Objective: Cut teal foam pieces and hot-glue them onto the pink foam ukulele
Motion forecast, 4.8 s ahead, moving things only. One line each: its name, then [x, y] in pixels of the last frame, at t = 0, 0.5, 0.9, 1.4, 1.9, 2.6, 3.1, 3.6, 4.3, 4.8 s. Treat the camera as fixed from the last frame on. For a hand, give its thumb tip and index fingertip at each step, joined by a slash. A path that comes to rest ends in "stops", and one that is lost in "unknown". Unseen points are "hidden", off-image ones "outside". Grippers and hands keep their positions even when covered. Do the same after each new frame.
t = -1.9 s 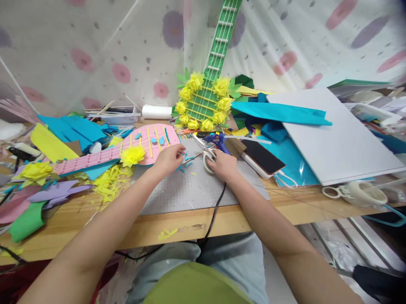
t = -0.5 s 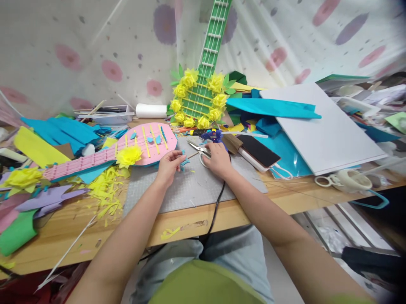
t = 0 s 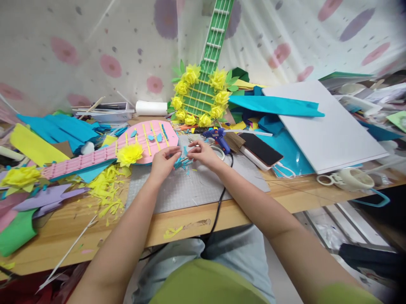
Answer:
white-handled scissors: [214, 150] [214, 150] [214, 150] [214, 150] [214, 150] [204, 152] [192, 157] [188, 159] [189, 159] [201, 149]
small teal foam piece: [183, 150] [183, 153] [187, 153] [187, 155] [186, 155] [172, 147] [167, 143] [170, 144] [170, 144] [178, 148]
left hand: [182, 155]/[181, 151] [180, 156]/[180, 155] [187, 155]/[183, 154] [191, 159]/[188, 158] [187, 158]/[184, 158] [174, 145]/[170, 146] [168, 142]/[165, 144] [174, 145]/[173, 145] [174, 144]/[172, 146] [180, 147]/[175, 150]
right hand: [187, 156]/[189, 148] [198, 154]/[195, 150] [189, 155]/[188, 151] [188, 156]/[191, 151] [187, 156]/[190, 151] [205, 156]/[211, 152] [185, 166]/[192, 155] [183, 170]/[191, 162] [184, 164]/[194, 164] [199, 153]/[205, 154]

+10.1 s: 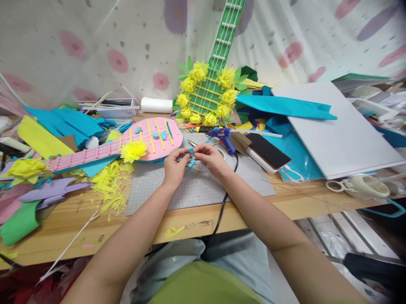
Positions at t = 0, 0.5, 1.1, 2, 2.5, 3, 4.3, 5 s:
white-handled scissors: [214, 150] [214, 150] [214, 150] [214, 150] [214, 150] [214, 150] [213, 152] [205, 160]
small teal foam piece: [192, 151] [188, 151] [183, 148] [185, 152] [184, 148] [183, 149] [175, 145] [177, 151]
left hand: [191, 154]/[190, 151] [190, 154]/[186, 153] [185, 151]/[181, 149] [190, 160]/[186, 150] [186, 150]/[183, 151] [183, 150]/[182, 151] [174, 146]/[174, 146] [176, 151]/[173, 152]
right hand: [193, 155]/[195, 152] [198, 150]/[201, 147] [192, 137]/[191, 135] [189, 160]/[189, 155] [184, 152]/[189, 148] [183, 154]/[189, 148] [213, 157]/[215, 151] [201, 169]/[211, 164]

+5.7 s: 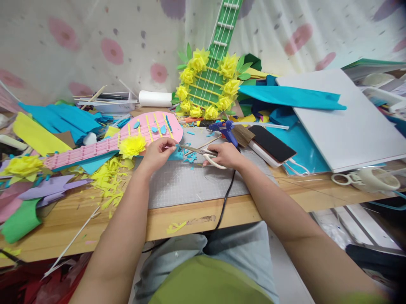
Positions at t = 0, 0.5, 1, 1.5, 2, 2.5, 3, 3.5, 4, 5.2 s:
white-handled scissors: [205, 155] [205, 154] [206, 144] [203, 142] [202, 152] [206, 156] [206, 156] [207, 157] stops
right hand: [202, 164]/[213, 159] [202, 162]/[213, 159] [205, 152]/[211, 152] [205, 151]/[212, 152] [202, 164]/[212, 160] stops

